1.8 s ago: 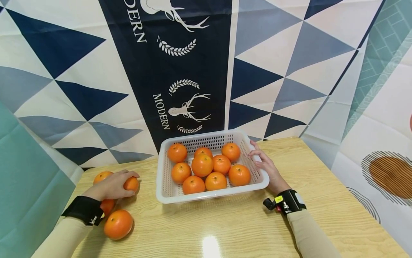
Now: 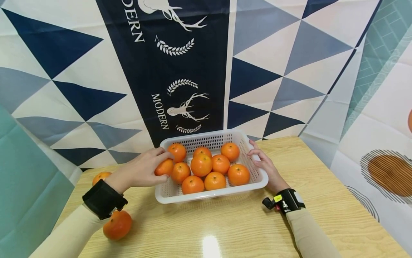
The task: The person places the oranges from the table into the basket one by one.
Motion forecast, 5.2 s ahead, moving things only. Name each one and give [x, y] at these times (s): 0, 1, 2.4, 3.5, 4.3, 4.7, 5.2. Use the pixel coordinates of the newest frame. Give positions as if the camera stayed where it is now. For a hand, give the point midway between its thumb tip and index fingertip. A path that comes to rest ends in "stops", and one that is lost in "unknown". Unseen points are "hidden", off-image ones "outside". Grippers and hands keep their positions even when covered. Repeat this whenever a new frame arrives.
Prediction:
orange: [164, 168] [179, 182] [174, 181] stops
left hand: [177, 168] [190, 182] [184, 171] [122, 161] [119, 178] [119, 179] [120, 176]

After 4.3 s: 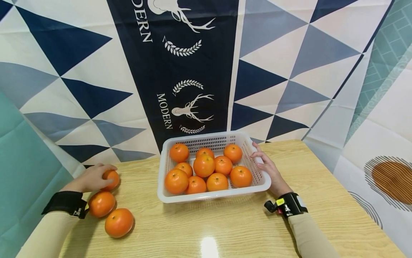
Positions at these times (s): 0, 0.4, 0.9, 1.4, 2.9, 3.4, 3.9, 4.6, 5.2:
orange: [110, 180] [110, 180] [111, 178] [113, 162] [185, 140] [191, 143] [188, 156] [187, 159] [183, 159]
left hand: [122, 176] [122, 178] [123, 174] [124, 158] [196, 138] [203, 141] [200, 156] [200, 161] [189, 149]

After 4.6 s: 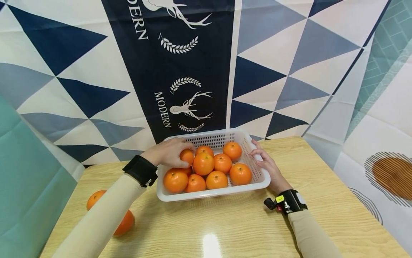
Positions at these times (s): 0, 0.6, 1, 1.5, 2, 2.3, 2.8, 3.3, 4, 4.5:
orange: [96, 200] [96, 200] [96, 200] [96, 200] [96, 200] [96, 200] [100, 205] [101, 205] [106, 182] [131, 160]
left hand: [198, 159] [187, 148] [166, 149] [132, 164] [110, 175] [114, 183] [116, 199] [116, 202] [120, 178] [145, 157]

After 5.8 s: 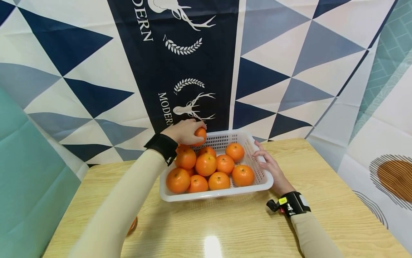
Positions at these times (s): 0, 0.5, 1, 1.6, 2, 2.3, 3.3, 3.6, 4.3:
orange: [199, 136] [202, 145] [202, 145] [199, 144] stops
orange: [133, 225] [133, 225] [133, 225] [133, 225] [133, 225] [133, 225] [133, 225] [133, 225] [124, 221]
left hand: [211, 135] [214, 143] [214, 144] [209, 137] [197, 144] [185, 149] [133, 176] [136, 191] [142, 212]

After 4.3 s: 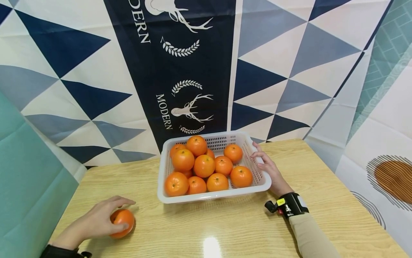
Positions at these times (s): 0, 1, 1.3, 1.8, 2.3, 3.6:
orange: [121, 223] [114, 206] [127, 195] [167, 182] [191, 176] [210, 182]
left hand: [139, 214] [131, 203] [143, 190] [182, 179] [205, 174] [224, 179]

